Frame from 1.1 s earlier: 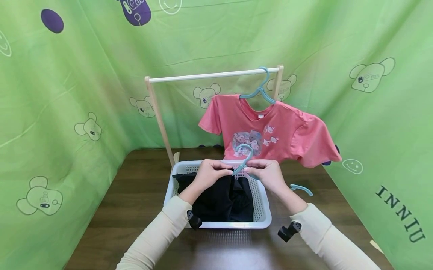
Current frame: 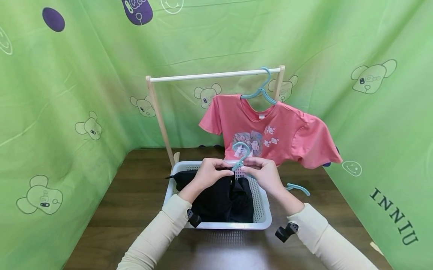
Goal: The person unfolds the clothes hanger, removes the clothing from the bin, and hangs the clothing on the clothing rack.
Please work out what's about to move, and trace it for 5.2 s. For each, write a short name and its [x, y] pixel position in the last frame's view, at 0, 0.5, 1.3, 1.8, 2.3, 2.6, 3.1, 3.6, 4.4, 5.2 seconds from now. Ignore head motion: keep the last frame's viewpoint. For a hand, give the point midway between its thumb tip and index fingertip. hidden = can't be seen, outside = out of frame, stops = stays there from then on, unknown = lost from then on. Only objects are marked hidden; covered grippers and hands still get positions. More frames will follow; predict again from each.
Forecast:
teal folding clothes hanger: [239, 165] [235, 159] [230, 151] [222, 137] [215, 134] [213, 132] [210, 133] [205, 135] [201, 141] [203, 152]
black T-shirt: [220, 198] [218, 196] [217, 193] [214, 190] [211, 189] [212, 188] [212, 189] [211, 188] [215, 188] [218, 189]
left hand: [245, 169] [241, 164] [237, 158] [230, 146] [224, 142] [222, 142] [219, 141] [213, 144] [210, 150] [210, 159]
right hand: [253, 164] [261, 155] [261, 165] [253, 171] [250, 177] [252, 181] [256, 183] [265, 178] [277, 168] [289, 157]

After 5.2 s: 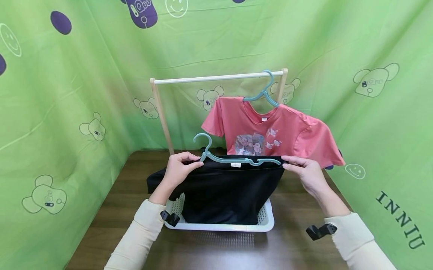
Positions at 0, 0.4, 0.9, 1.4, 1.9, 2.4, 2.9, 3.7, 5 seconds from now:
teal folding clothes hanger: [206, 154] [207, 155] [208, 153] [217, 156] [227, 160] [227, 162] [228, 158] [229, 155] [243, 150]
black T-shirt: [221, 191] [221, 191] [222, 191] [223, 193] [227, 196] [227, 197] [227, 196] [228, 196] [231, 193]
left hand: [213, 161] [214, 162] [215, 162] [224, 164] [234, 167] [232, 168] [231, 165] [225, 164] [199, 154]
right hand: [292, 159] [288, 162] [283, 163] [268, 164] [256, 168] [255, 168] [256, 168] [262, 167] [275, 164]

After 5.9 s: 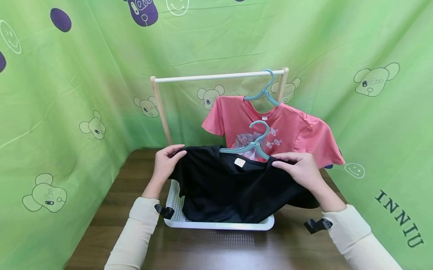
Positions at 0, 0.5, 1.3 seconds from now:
teal folding clothes hanger: [256, 143] [257, 137] [257, 130]
black T-shirt: [234, 187] [236, 183] [238, 177]
left hand: [196, 148] [199, 142] [215, 142]
right hand: [286, 158] [286, 153] [287, 147]

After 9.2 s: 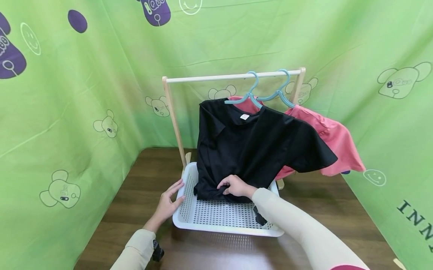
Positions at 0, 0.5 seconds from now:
right hand: [232, 191] [236, 174]

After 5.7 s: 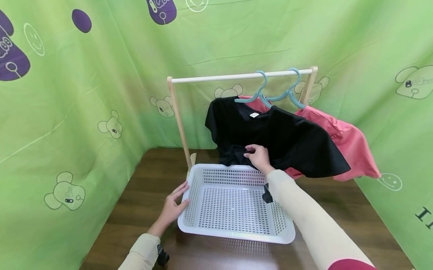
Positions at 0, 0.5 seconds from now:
right hand: [257, 150] [245, 158]

